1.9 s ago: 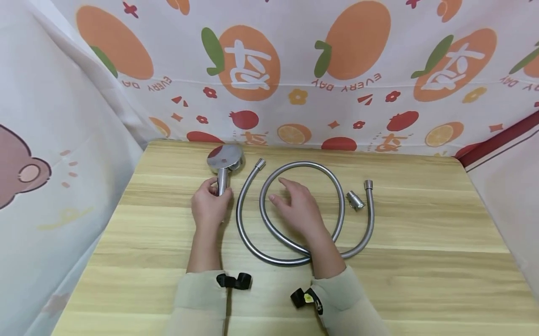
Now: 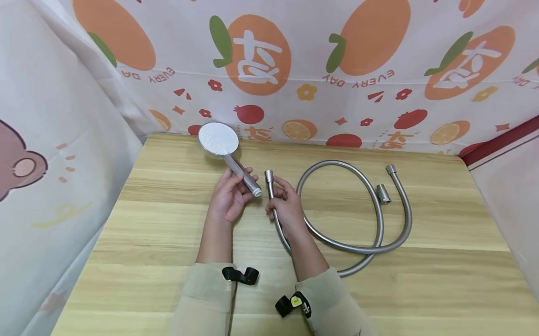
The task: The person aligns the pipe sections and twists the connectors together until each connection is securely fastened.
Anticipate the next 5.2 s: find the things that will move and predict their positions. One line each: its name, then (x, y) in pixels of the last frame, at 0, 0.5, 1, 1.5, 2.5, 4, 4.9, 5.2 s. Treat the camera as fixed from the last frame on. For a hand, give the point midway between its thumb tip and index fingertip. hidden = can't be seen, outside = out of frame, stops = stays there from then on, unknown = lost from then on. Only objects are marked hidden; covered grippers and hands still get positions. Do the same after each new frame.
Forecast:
chrome handheld shower head: (228, 157) (219, 155) (215, 155) (210, 156) (207, 149) (221, 142) stops
left hand: (226, 167) (219, 164) (217, 163) (214, 165) (211, 162) (222, 160) stops
right hand: (254, 190) (267, 177) (259, 181) (252, 185) (242, 192) (238, 195) stops

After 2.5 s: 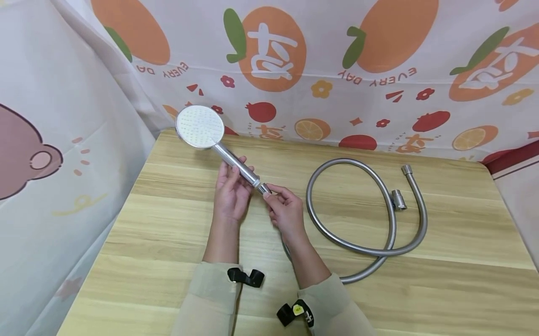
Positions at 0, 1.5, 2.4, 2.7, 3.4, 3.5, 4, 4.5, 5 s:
chrome handheld shower head: (216, 146) (230, 138) (230, 139) (230, 140) (231, 137) (232, 137) (234, 139) stops
left hand: (220, 158) (231, 157) (231, 158) (230, 157) (234, 158) stops

